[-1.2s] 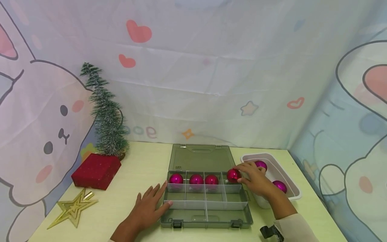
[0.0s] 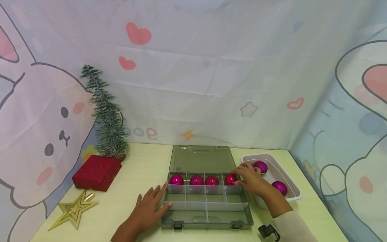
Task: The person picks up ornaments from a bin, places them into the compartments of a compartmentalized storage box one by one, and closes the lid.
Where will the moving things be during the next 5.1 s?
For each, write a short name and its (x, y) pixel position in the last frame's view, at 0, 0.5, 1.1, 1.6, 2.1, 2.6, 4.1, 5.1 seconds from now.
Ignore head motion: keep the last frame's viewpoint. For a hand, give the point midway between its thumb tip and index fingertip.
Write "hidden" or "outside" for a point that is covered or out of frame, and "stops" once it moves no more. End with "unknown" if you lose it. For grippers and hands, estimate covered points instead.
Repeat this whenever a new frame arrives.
purple ball ornament: hidden hidden (266, 194) (266, 194) (266, 194) (265, 194) (266, 176) (238, 166)
right hand: (228, 175) (228, 176) (243, 170) (256, 174) (259, 183) (257, 188) (260, 170) (237, 163)

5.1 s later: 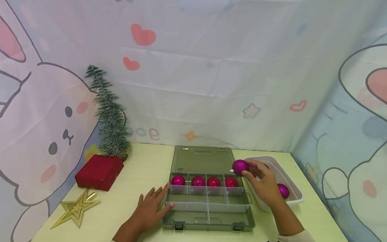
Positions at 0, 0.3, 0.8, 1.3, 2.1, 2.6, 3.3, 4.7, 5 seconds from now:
purple ball ornament: (240, 167) (226, 170) (204, 176) (188, 181) (178, 190) (177, 193) stops
right hand: (239, 164) (226, 167) (205, 171) (189, 177) (179, 185) (179, 187) (180, 189) (211, 179) (224, 178)

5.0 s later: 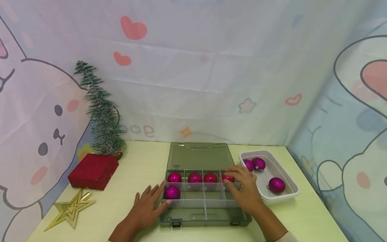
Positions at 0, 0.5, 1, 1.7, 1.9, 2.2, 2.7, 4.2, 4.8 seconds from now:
purple ball ornament: (276, 186) (276, 186) (276, 186) (276, 185) (276, 185) (276, 185) (276, 185) (270, 169) (252, 167)
right hand: (221, 175) (243, 171) (261, 172) (270, 176) (268, 177) (267, 179) (269, 178) (264, 165) (247, 164)

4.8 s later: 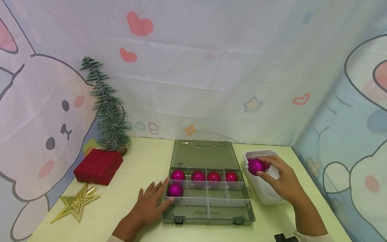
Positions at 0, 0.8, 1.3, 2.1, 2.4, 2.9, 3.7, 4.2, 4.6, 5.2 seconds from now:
purple ball ornament: (256, 167) (231, 172) (214, 175) (201, 182) (198, 185) (198, 189) (196, 190) stops
right hand: (252, 163) (228, 168) (212, 171) (200, 178) (199, 180) (197, 183) (196, 184) (197, 184) (207, 176) (232, 164)

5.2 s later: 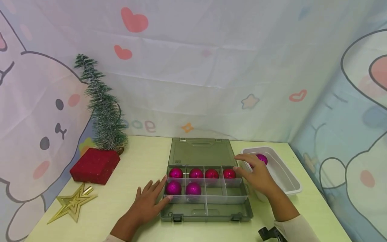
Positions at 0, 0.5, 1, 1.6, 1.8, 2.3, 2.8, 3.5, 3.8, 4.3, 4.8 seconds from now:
purple ball ornament: (261, 159) (261, 159) (261, 160) (260, 161) (260, 160) (261, 163) (262, 165) (265, 169) (266, 168) stops
right hand: (230, 161) (249, 155) (256, 155) (256, 155) (255, 156) (256, 157) (257, 160) (259, 164) (259, 164) (261, 163) (262, 161)

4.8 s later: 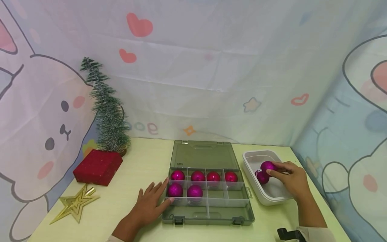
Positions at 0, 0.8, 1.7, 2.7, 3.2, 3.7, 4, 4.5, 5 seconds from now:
purple ball ornament: (268, 169) (253, 167) (227, 179) (220, 185) (219, 187) (218, 189) stops
right hand: (264, 164) (250, 164) (225, 176) (218, 182) (217, 183) (216, 185) stops

